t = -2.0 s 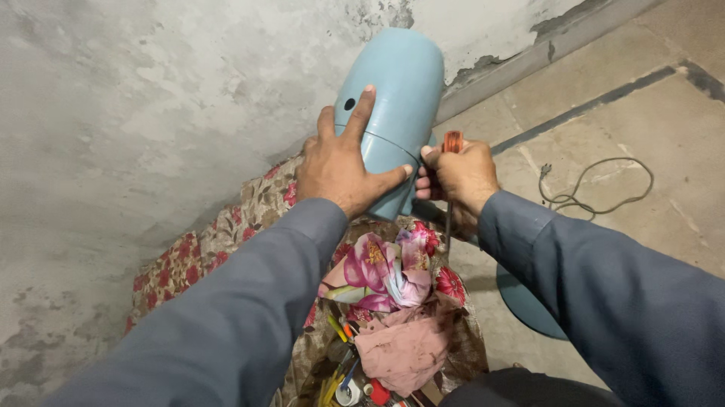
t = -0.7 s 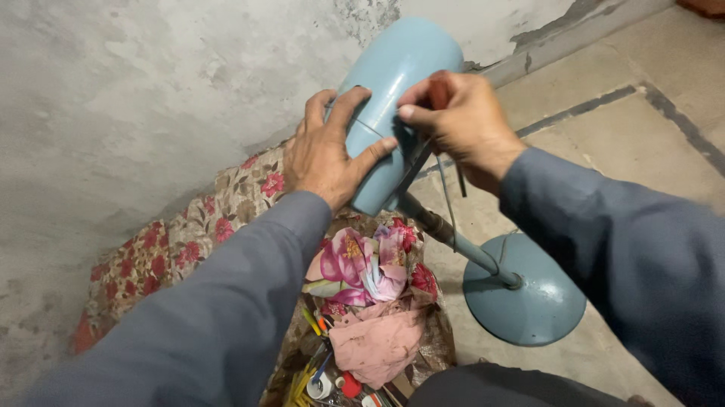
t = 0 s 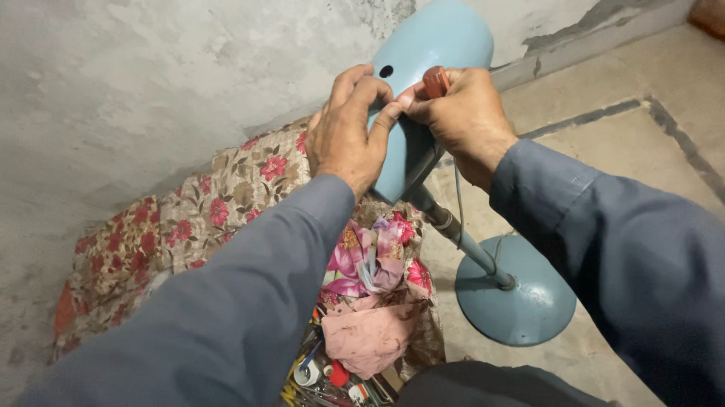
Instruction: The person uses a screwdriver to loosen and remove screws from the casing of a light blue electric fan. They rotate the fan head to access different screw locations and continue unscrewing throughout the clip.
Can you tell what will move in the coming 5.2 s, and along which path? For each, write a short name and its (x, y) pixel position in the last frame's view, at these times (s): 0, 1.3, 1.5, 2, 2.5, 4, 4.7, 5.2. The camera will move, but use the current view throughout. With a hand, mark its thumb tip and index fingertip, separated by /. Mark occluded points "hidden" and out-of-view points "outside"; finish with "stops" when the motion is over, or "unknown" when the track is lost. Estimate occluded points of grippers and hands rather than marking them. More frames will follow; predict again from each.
light blue pedestal fan: (413, 107) (424, 118) (426, 118) (404, 111) (412, 98) (415, 108) (424, 102) (431, 97)
orange-handled screwdriver: (438, 90) hidden hidden (454, 8) (390, 95) (500, 172) (468, 172) (472, 172)
left hand: (401, 105)/(388, 104) (377, 105)/(368, 80) (377, 111)/(364, 86) (356, 102)/(347, 83) (357, 100)/(350, 89) (409, 108)/(363, 64) (426, 96)/(375, 59) (435, 95)/(383, 55)
right hand: (404, 103)/(406, 103) (471, 55)/(486, 61) (459, 40)/(473, 46) (438, 41)/(442, 38) (365, 115)/(377, 101) (486, 144)/(489, 139) (448, 145)/(449, 138) (454, 142)/(455, 138)

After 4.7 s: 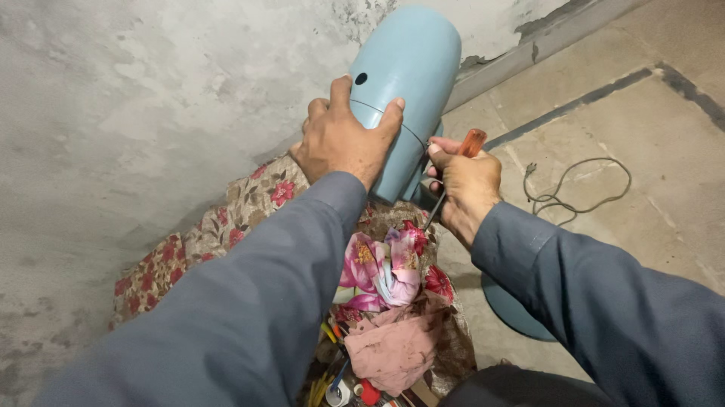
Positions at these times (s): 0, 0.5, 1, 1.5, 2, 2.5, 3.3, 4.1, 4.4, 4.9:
orange-handled screwdriver: (455, 172) (459, 171) (465, 147) (459, 142) (459, 138) (468, 143) (467, 153) (466, 171) stops
right hand: (432, 149)/(432, 142) (436, 145)/(437, 141) (436, 144)/(438, 145) (439, 143)/(442, 147) (439, 143)/(441, 153) (436, 148)/(442, 154) (441, 145)/(443, 155) (444, 144)/(443, 150) stops

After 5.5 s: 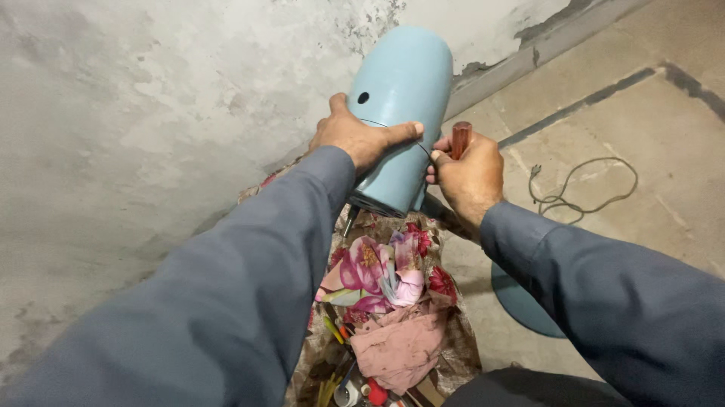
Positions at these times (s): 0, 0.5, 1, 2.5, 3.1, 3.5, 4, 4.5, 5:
light blue pedestal fan: (394, 124) (389, 125) (399, 121) (406, 127) (410, 125) stops
orange-handled screwdriver: (459, 149) (461, 161) (460, 174) (472, 163) (470, 156) (471, 153) (472, 154) (471, 166) (469, 165)
left hand: (415, 132)/(339, 98) (408, 136)/(334, 105) (415, 129)/(345, 92) (424, 131)/(350, 91) stops
right hand: (434, 152)/(435, 152) (433, 153)/(434, 149) (435, 158)/(435, 156) (437, 158)/(438, 154) (444, 162)/(444, 165) (443, 156)/(442, 160) (444, 155)/(443, 159) (443, 155)/(444, 161) (445, 151)/(443, 170)

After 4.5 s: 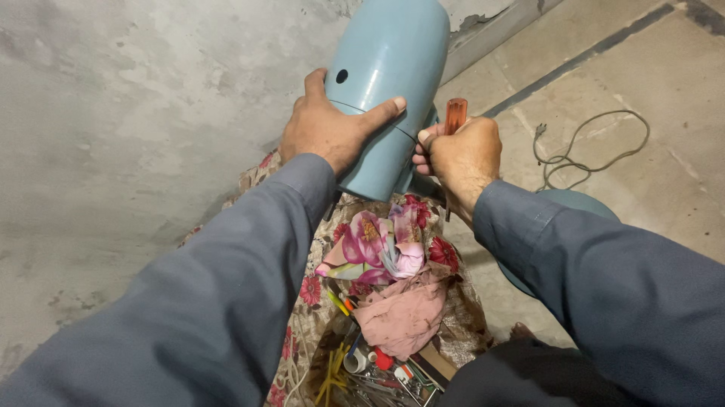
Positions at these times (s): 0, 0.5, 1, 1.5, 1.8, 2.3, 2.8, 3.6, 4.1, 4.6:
light blue pedestal fan: (385, 102) (387, 102) (388, 99) (393, 99) (415, 92) (446, 71) (401, 97) (401, 97) (401, 97) (426, 110)
orange-handled screwdriver: (453, 141) (451, 141) (446, 158) (453, 160) (473, 152) (509, 142) (500, 138) outside outside outside
left hand: (399, 108)/(319, 71) (402, 109)/(319, 70) (404, 107)/(323, 68) (411, 109)/(325, 68) (436, 103)/(342, 58) (469, 90)/(378, 35) (424, 146)/(404, 119) (382, 146)/(409, 167) (349, 124)/(379, 169) (376, 156)/(347, 154)
right hand: (423, 133)/(423, 140) (424, 128)/(423, 149) (430, 124)/(426, 144) (436, 128)/(433, 144) (453, 118)/(454, 136) (482, 121)/(485, 124) (440, 130)/(449, 132) outside outside outside

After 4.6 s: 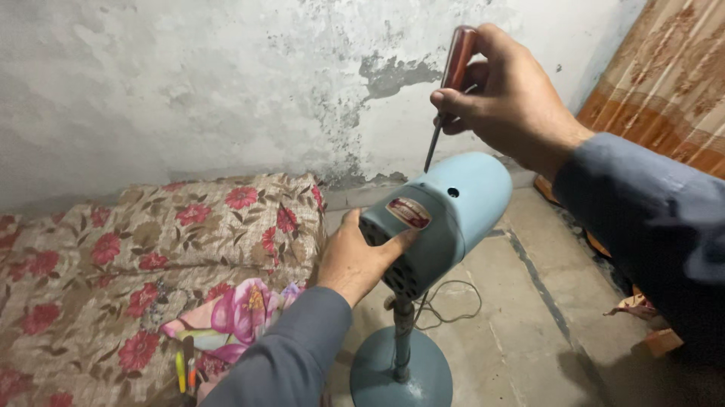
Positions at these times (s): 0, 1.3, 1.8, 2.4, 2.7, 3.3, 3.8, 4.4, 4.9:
light blue pedestal fan: (434, 220) (439, 219) (435, 216) (435, 216) (442, 219) (417, 222) (417, 218) stops
orange-handled screwdriver: (447, 93) (420, 114) (415, 109) (367, 124) (369, 118) (378, 124) (364, 126) (371, 127) (378, 125)
small metal screw: (421, 184) (421, 184) (421, 184) (421, 184) (421, 184) (421, 184) (421, 184) (397, 184) (398, 185)
left hand: (416, 233)/(368, 216) (438, 243)/(374, 237) (373, 100)/(384, 139) (341, 91)/(361, 120) (348, 85)/(363, 113) (382, 98)/(375, 118) (373, 97)/(359, 117) (386, 101)/(366, 117) (398, 101)/(382, 112)
right hand: (443, 93)/(452, 62) (422, 109)/(407, 67) (407, 103)/(408, 68) (435, 218)/(509, 218) (388, 206)/(497, 190) (413, 234)/(440, 174) (409, 232)/(439, 170) (406, 231)/(438, 169) (406, 231)/(433, 167)

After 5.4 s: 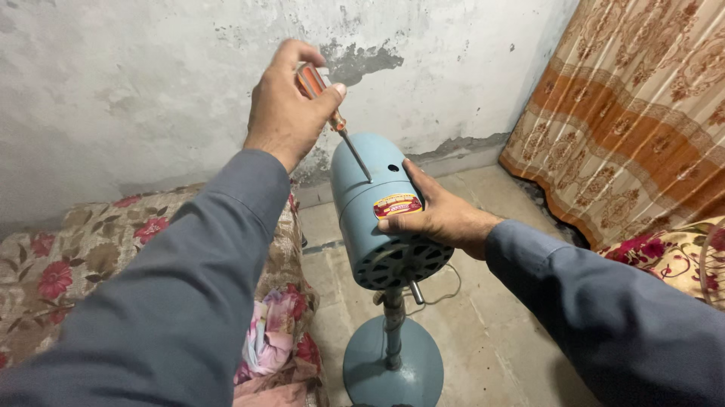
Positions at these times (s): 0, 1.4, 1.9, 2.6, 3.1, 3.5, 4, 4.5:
orange-handled screwdriver: (336, 121) (355, 117) (349, 120) (361, 129) (363, 125) (352, 121) (348, 120) (354, 119)
small metal screw: (370, 181) (375, 184) (370, 191) (361, 207) (360, 203) (336, 196) (337, 189) (339, 189)
left hand: (339, 84)/(320, 66) (362, 75)/(340, 88) (363, 57)/(347, 85) (385, 58)/(350, 95) (372, 80)/(342, 76) (373, 59)/(332, 80) (372, 103)/(345, 119) (371, 118)/(351, 117)
right hand: (383, 227)/(404, 160) (384, 227)/(403, 161) (379, 229)/(396, 160) (363, 162)/(363, 160) (373, 154)/(353, 137) (345, 58)/(335, 50) (324, 70)/(333, 53) (322, 70)/(335, 53)

